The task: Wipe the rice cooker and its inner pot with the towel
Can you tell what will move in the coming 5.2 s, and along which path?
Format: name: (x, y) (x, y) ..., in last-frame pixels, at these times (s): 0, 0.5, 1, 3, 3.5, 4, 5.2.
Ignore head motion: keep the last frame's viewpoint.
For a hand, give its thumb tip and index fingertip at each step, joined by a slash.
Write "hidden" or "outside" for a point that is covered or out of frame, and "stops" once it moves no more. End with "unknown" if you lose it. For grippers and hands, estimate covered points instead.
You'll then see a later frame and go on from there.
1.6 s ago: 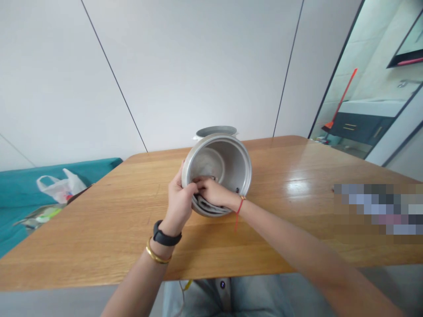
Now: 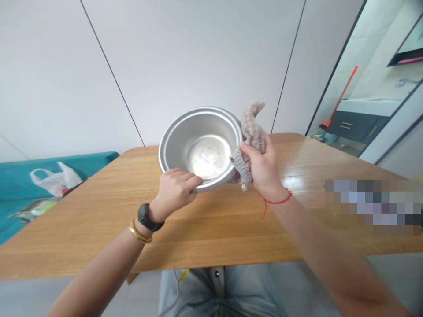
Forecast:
white rice cooker body: (213, 126) (213, 126) (213, 126) (213, 126) (211, 135) (210, 140) (216, 152)
metal inner pot: (202, 148) (213, 161) (207, 146) (248, 162) (264, 143) stops
checkered towel: (249, 141) (231, 131) (241, 174) (235, 201) (235, 201) (226, 199) hidden
left hand: (197, 185)/(198, 186) (188, 164)/(189, 176) (172, 155)/(185, 148) (217, 183)/(222, 163) unknown
right hand: (240, 146)/(243, 124) (230, 132)/(223, 131) (241, 174)/(251, 161) (268, 156)/(273, 154) (273, 139)/(274, 140) (225, 202)/(219, 186) unknown

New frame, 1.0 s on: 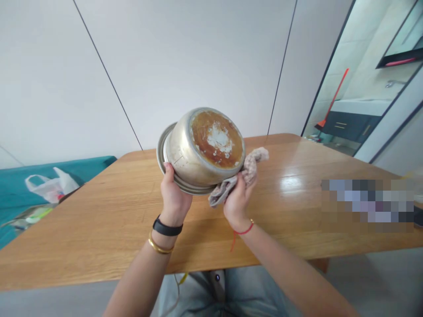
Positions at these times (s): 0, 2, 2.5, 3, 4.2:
white rice cooker body: (209, 130) (209, 130) (208, 138) (207, 143) (214, 155)
metal inner pot: (204, 150) (245, 164) (260, 145) stops
checkered towel: (239, 176) (234, 204) (234, 204) (225, 202) hidden
left hand: (170, 159)/(182, 152) (216, 186)/(219, 166) unknown
right hand: (239, 177)/(248, 163) (265, 158)/(269, 156) (269, 141)/(270, 142) (224, 205)/(218, 189) unknown

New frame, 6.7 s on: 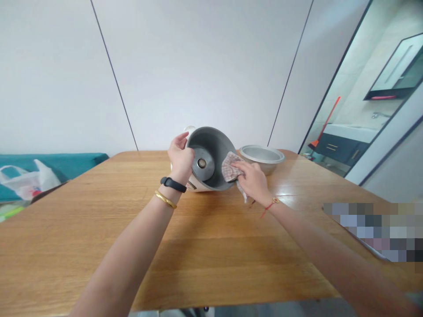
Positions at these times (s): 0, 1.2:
white rice cooker body: (209, 159) (209, 171)
left hand: (194, 154)/(188, 134) (191, 160)/(186, 151)
right hand: (241, 175)/(231, 165) (236, 170)/(238, 160)

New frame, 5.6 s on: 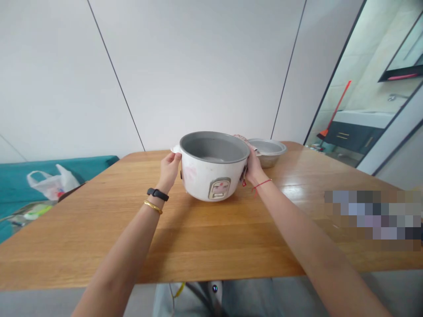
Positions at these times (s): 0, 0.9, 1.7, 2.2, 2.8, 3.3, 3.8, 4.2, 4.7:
white rice cooker body: (213, 166) (204, 168) stops
metal inner pot: (268, 152) (268, 152) (268, 152) (261, 153) (257, 113) (207, 138) (206, 143) (206, 144) (206, 147)
checkered towel: (249, 154) (233, 166) (264, 182) (259, 191) stops
left hand: (182, 151)/(183, 154) (179, 163)/(180, 161) (175, 184)/(175, 183) (166, 183)/(167, 184) (172, 185)/(173, 186) (172, 186)/(173, 189) (174, 187)/(175, 189) stops
right hand: (246, 145)/(238, 146) (233, 168)/(232, 165) (270, 196)/(258, 183) (273, 152)/(268, 152) (280, 117)/(279, 116) (232, 133)/(235, 131) (227, 135)/(231, 135) (227, 138)/(229, 136) (228, 144)/(225, 141)

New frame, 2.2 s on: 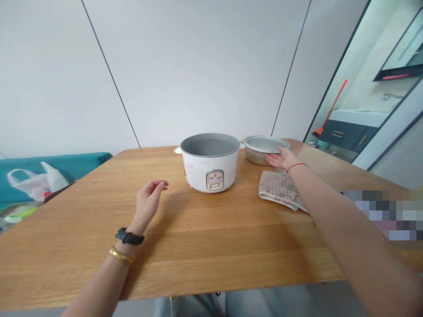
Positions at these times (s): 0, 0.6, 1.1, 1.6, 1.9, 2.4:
metal inner pot: (265, 150) (266, 106) (211, 133) (210, 138) (209, 140) (210, 143)
left hand: (165, 182)/(166, 183) (172, 184)/(173, 186) (172, 186)/(173, 188) (174, 187)/(175, 189) stops
right hand: (277, 149)/(271, 149) (289, 112)/(289, 109) (238, 128)/(241, 125) (232, 131)/(236, 130) (231, 134)/(234, 131) (233, 140)/(230, 136)

